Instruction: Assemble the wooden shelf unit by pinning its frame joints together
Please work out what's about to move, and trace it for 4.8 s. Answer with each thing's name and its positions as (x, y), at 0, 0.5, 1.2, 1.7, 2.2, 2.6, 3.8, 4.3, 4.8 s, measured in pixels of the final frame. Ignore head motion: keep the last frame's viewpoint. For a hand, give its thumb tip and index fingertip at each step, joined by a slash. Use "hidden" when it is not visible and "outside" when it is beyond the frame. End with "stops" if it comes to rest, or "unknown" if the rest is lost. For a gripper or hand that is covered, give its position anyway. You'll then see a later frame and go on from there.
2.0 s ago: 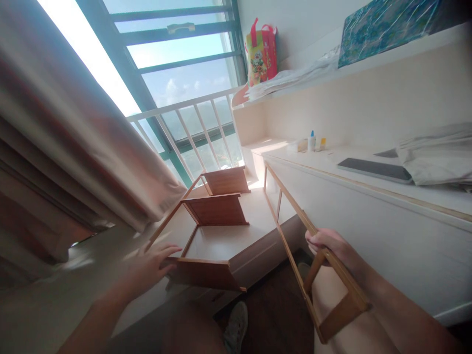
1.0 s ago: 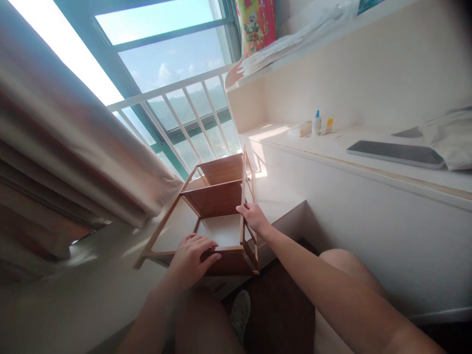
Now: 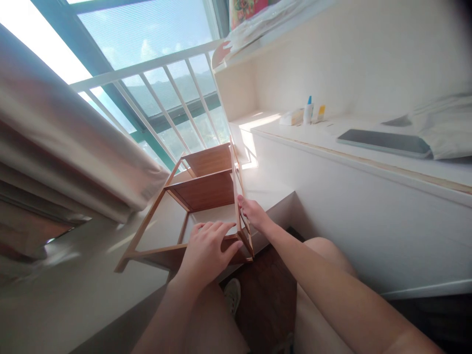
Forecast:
wooden ladder-like side frame: (240, 197) (243, 189) (241, 190) (238, 190) (240, 188) (240, 186) stops
partly assembled wooden shelf unit: (193, 202) (193, 200) (189, 200) (188, 199) (190, 195) (191, 194) (195, 191) stops
left hand: (240, 243)/(237, 228) (250, 234)/(246, 211) (249, 222)/(251, 219) stops
right hand: (238, 196)/(241, 213) (244, 196)/(241, 210) (247, 191)/(250, 200) (329, 118)/(328, 120) (382, 153)/(396, 142) (376, 149)/(379, 135) unknown

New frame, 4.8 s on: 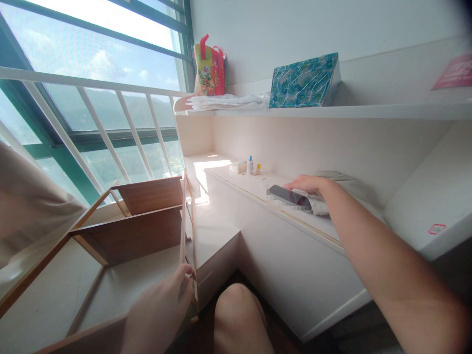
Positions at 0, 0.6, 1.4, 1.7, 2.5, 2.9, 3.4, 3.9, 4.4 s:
wooden ladder-like side frame: (187, 236) (188, 236) (187, 232) (186, 232) (183, 234) (176, 239) (176, 247) (184, 234) (191, 227)
partly assembled wooden shelf unit: (120, 246) (120, 246) (125, 244) (123, 244) (117, 255) (101, 269) (95, 277) (125, 249) (144, 236)
small metal pins: hidden hidden hidden hidden (257, 162) (242, 229) (213, 286) (195, 260) (200, 266)
left hand: (186, 280)/(190, 278) (187, 280)/(190, 278) (186, 280)/(191, 280) (186, 280)/(192, 280) (187, 282)/(191, 280) (186, 287)/(190, 279) (188, 286)/(189, 280) (186, 270)/(191, 275) (189, 265)/(190, 250)
right hand: (282, 187)/(291, 192) (279, 181)/(285, 184) (269, 182)/(265, 179) (265, 181)/(263, 179) (257, 163)/(258, 163) (238, 224)/(240, 224) (213, 288)/(213, 287) (194, 258)/(194, 260) (190, 260)/(189, 262)

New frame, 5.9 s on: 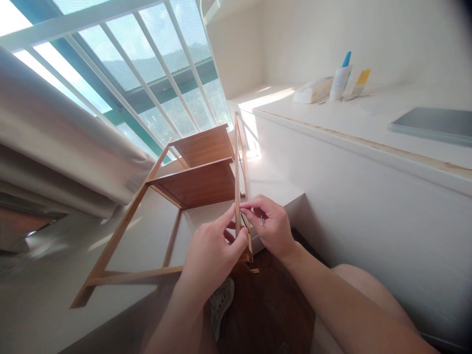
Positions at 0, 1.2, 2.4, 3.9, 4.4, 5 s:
wooden ladder-like side frame: (240, 183) (238, 183) (250, 187) (253, 207) (247, 209) (239, 213)
partly assembled wooden shelf unit: (184, 197) (183, 199) (184, 201) (187, 207) (185, 209) (178, 215)
small metal pins: (261, 220) (244, 210) hidden hidden hidden hidden
left hand: (244, 230)/(248, 208) (240, 221)/(242, 206) (249, 226)/(250, 213) (259, 260)/(255, 258) (250, 261)/(247, 262) (247, 264)/(247, 265)
right hand: (244, 212)/(240, 210) (245, 206)/(243, 201) (261, 197)/(254, 206) (261, 245)/(259, 253) (253, 249)/(254, 258) (251, 249)/(252, 261)

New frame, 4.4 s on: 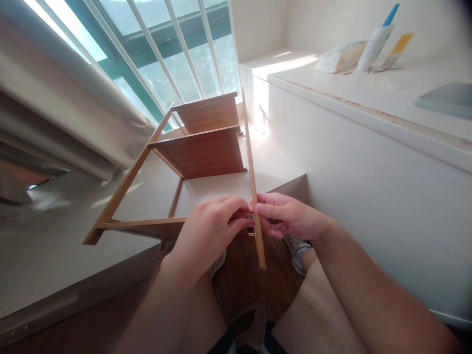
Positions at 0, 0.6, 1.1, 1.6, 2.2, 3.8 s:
wooden ladder-like side frame: (251, 172) (242, 175) (244, 172) (247, 167) (247, 166) (282, 172)
partly assembled wooden shelf unit: (187, 170) (181, 173) (186, 168) (187, 166) (179, 163) (164, 179)
left hand: (248, 219)/(245, 219) (245, 220)/(245, 221) (246, 216)/(244, 220) (247, 215)/(251, 215) (260, 206)/(246, 211) (302, 232)/(299, 207)
right hand: (253, 207)/(252, 216) (250, 207)/(250, 219) (249, 206)/(251, 216) (251, 202)/(249, 212) (250, 193)/(252, 209) (356, 260)/(355, 257)

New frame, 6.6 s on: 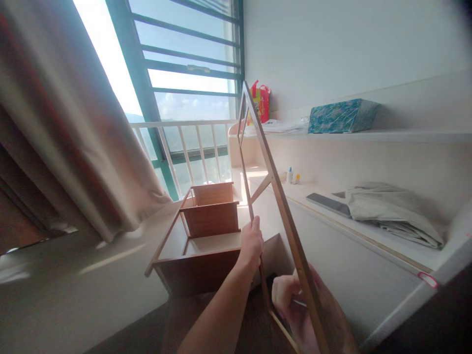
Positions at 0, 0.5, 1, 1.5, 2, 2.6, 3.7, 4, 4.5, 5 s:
wooden ladder-like side frame: (262, 187) (256, 182) (260, 210) (250, 221) (248, 219) (250, 217) stops
partly assembled wooden shelf unit: (203, 229) (203, 229) (205, 226) (205, 226) (208, 223) (217, 220) stops
small metal pins: hidden hidden hidden hidden hidden hidden (267, 248) (265, 248) (263, 254) (261, 260)
left hand: (258, 213)/(258, 229) (261, 217)/(264, 228) (247, 252)/(239, 253) (248, 253)/(237, 257) (252, 250)/(251, 234) (253, 246)/(259, 244) (266, 253)/(262, 238) (265, 257)/(258, 235) (250, 248)/(257, 237) (257, 254)/(261, 237)

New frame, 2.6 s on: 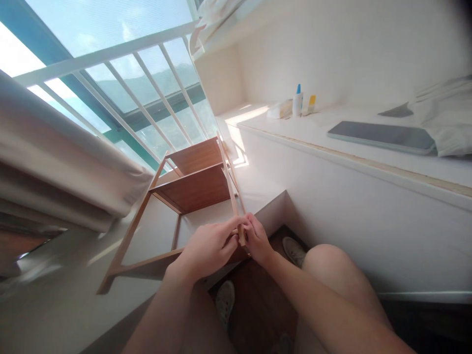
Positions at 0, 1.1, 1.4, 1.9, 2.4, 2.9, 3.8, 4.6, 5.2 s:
wooden ladder-like side frame: (232, 187) (235, 191) (232, 191) (231, 192) (231, 191) (232, 195) (238, 199) stops
partly assembled wooden shelf unit: (186, 201) (191, 200) (189, 201) (188, 202) (189, 201) (189, 206) (194, 206) stops
small metal pins: hidden (259, 233) (255, 233) (257, 236) (258, 239) (258, 240) (260, 251) stops
left hand: (237, 235)/(248, 226) (257, 245)/(253, 217) (255, 250)/(245, 213) (234, 236)/(244, 217) (243, 246)/(249, 217) (250, 247)/(244, 220) (251, 247)/(243, 216) (237, 239)/(242, 217) (242, 249)/(246, 220)
right hand: (244, 220)/(244, 230) (249, 229)/(253, 236) (245, 228)/(251, 237) (243, 228)/(247, 237) (245, 224)/(252, 235) (259, 236)/(264, 242) (257, 248)/(261, 253) stops

